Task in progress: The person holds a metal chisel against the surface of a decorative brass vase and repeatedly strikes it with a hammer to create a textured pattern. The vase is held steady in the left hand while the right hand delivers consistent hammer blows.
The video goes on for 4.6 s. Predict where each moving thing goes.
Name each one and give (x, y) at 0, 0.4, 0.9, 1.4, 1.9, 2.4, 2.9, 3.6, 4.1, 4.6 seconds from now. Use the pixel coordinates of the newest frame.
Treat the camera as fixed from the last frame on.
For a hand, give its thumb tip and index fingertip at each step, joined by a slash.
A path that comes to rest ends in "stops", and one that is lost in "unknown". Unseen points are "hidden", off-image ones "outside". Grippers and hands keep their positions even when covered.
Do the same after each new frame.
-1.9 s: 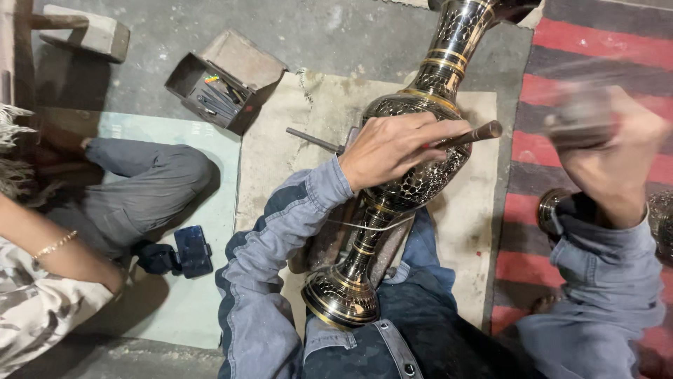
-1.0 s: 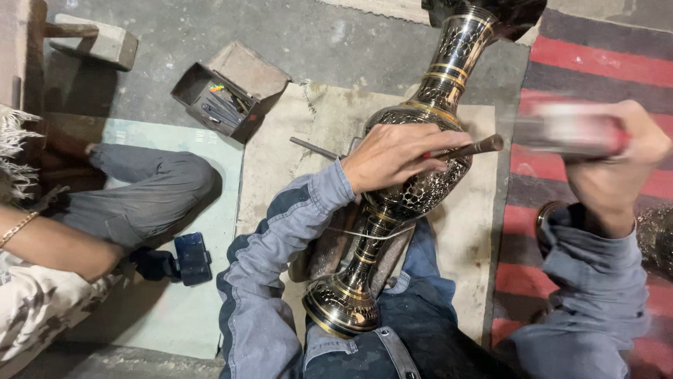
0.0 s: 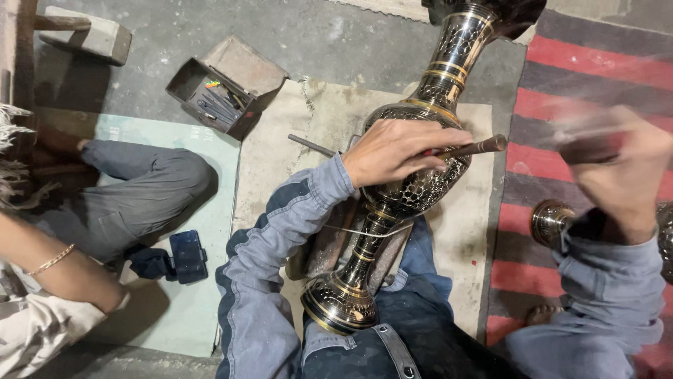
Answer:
metal chisel: (467, 148) (465, 149) (376, 107) (426, 113) (427, 126) (426, 125) (429, 129) (391, 115) (402, 130) (406, 138)
wooden mallet stick with red, black and white tape: (589, 132) (573, 146) (493, 206) (510, 181) (559, 92) (539, 105) (537, 100) (457, 237) (543, 112) (520, 79)
left hand: (446, 168)/(469, 133) (445, 166)/(470, 131) (395, 117)/(392, 85) (432, 138)/(431, 92) (433, 143)/(442, 107) (431, 143)/(439, 105) (432, 145)/(439, 109) (401, 143)/(395, 107) (412, 154)/(408, 116) (410, 159)/(407, 126)
right hand: (558, 141)/(571, 137) (580, 150)/(597, 145) (475, 197)/(484, 193) (481, 191)/(494, 182) (555, 93)/(575, 78) (563, 94)/(573, 91) (566, 105)/(575, 94) (434, 237)/(447, 228) (541, 123)/(560, 105) (517, 104)/(534, 74)

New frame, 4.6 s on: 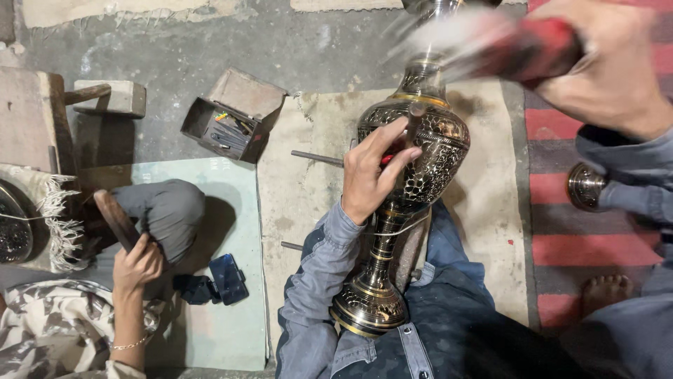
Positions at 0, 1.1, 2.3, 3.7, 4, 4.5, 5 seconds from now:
metal chisel: (406, 132) (402, 136) (403, 148) (381, 145) (378, 152) (382, 149) (378, 165)
wooden mallet stick with red, black and white tape: (510, 47) (488, 62) (506, 113) (429, 44) (419, 96) (435, 71) (445, 114)
left hand: (414, 151)/(403, 119) (415, 154)/(410, 118) (418, 160)/(421, 136) (399, 158)/(379, 131) (398, 159)/(381, 135) (399, 163)/(383, 136) (400, 166)/(386, 145)
right hand: (513, 73)/(523, 38) (517, 73)/(517, 54) (569, 125)/(569, 96) (492, 74)/(484, 31) (486, 90)/(475, 60) (469, 90)/(470, 70) (513, 120)/(508, 89)

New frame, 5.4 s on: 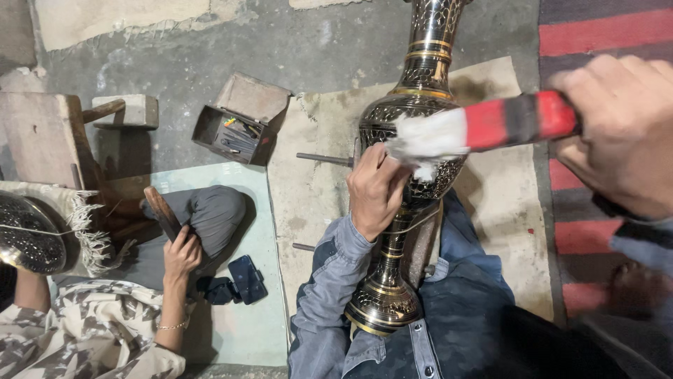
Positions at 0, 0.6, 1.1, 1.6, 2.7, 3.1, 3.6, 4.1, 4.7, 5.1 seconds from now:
metal chisel: (397, 168) (393, 162) (433, 177) (443, 187) (455, 182) (455, 184) (438, 185) (453, 179) (451, 180) (457, 179)
wooden mallet stick with red, black and white tape: (505, 121) (502, 214) (665, 118) (645, 180) (635, 162) outside (556, 142) (646, 167) (568, 140) (593, 150)
left hand: (408, 166)/(403, 152) (402, 182)/(393, 150) (435, 192)/(436, 168) (435, 194)/(441, 174) (438, 189)/(449, 174) (443, 190)/(457, 171) (440, 188)/(446, 165) (443, 193)/(453, 168) (443, 190)/(454, 166) (444, 190)/(459, 167)
right hand: (558, 121)/(559, 91) (483, 222)/(494, 215) (598, 125)/(616, 95) (551, 165)/(562, 133) (537, 158)/(553, 144) (582, 141)/(601, 128) (597, 127)/(624, 105) (567, 147)/(588, 125) (599, 120)/(611, 116) (576, 153)/(583, 130)

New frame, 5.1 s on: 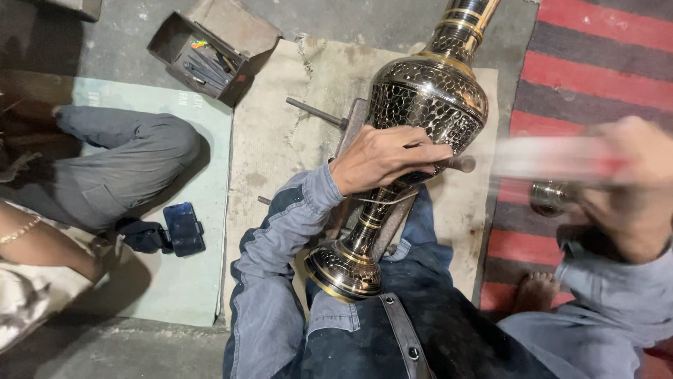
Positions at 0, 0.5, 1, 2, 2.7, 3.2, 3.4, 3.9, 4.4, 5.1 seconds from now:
metal chisel: (446, 162) (445, 164) (445, 167) (429, 152) (402, 117) (382, 117) (394, 134) (423, 143) (426, 142) (430, 140)
wooden mallet stick with red, black and white tape: (573, 160) (565, 162) (609, 174) (543, 152) (507, 163) (464, 180) (560, 129) (562, 121) (538, 119) (505, 118)
left hand: (430, 170)/(452, 150) (429, 170)/(453, 151) (423, 165)/(452, 153) (428, 170)/(446, 145) (403, 138)/(412, 119) (389, 146)/(389, 110) (407, 152)/(410, 123) (420, 160)/(431, 131) (420, 158)/(428, 132) (426, 159)/(437, 128)
right hand: (555, 161)/(574, 140) (557, 180)/(572, 148) (559, 171)/(572, 139) (566, 151)/(576, 144) (528, 169)/(538, 171) (454, 192)/(460, 197) (509, 157)/(532, 144) (534, 121)/(563, 88) (542, 123)/(547, 97) (525, 107)/(540, 93)

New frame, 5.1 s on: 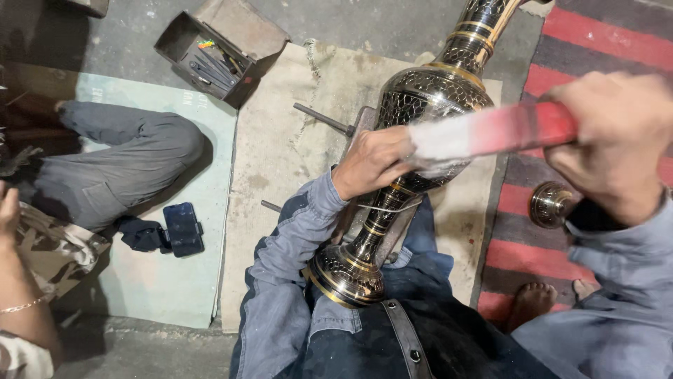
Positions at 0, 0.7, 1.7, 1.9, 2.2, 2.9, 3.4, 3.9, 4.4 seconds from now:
metal chisel: (435, 148) (439, 145) (429, 151) (441, 147) (440, 156) (432, 126) (459, 142) (456, 143) (464, 147)
wooden mallet stick with red, black and white tape: (510, 130) (573, 125) (537, 117) (635, 122) (564, 171) (504, 177) (602, 118) (579, 118) (615, 140)
left hand: (430, 167)/(442, 136) (430, 165)/(442, 134) (432, 163)/(443, 132) (433, 165)/(444, 137) (425, 164)/(438, 148) (436, 153)/(445, 113) (444, 161)/(463, 125) (445, 162)/(451, 140) (444, 163)/(468, 133)
right hand: (530, 120)/(546, 107) (575, 125)/(582, 106) (591, 118)/(596, 105) (571, 132)/(582, 106) (607, 160)/(615, 142) (479, 185)/(487, 186) (586, 126)/(614, 105) (597, 128)/(610, 110) (585, 125)/(608, 111)

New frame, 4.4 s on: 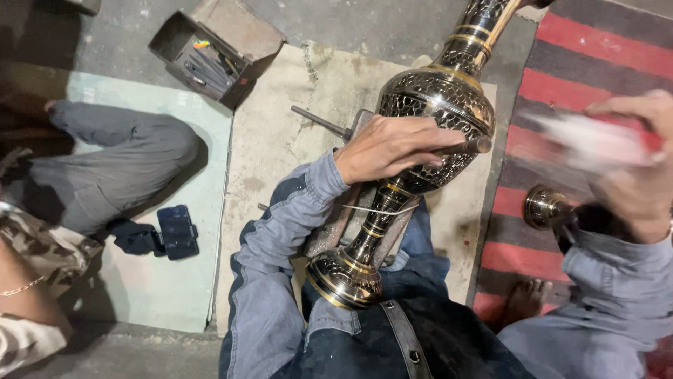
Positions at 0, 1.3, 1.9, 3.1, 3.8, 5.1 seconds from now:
black and gold engraved brass vase: (431, 132) (432, 131) (430, 133) (406, 124) (414, 126) (411, 129)
metal chisel: (457, 148) (457, 142) (424, 128) (336, 218) (350, 221) (353, 223)
wooden mallet stick with red, black and white tape: (605, 142) (642, 132) (551, 163) (468, 240) (468, 240) hidden
left hand: (438, 164)/(462, 134) (436, 159)/(458, 129) (422, 136)/(433, 114) (335, 232)/(326, 223) (351, 240)/(346, 229) (373, 252)/(357, 216)
right hand: (576, 127)/(598, 114) (567, 140)/(587, 123) (588, 189)/(599, 185) (467, 109)/(438, 84) (481, 109)/(449, 81) (486, 111)/(445, 88)

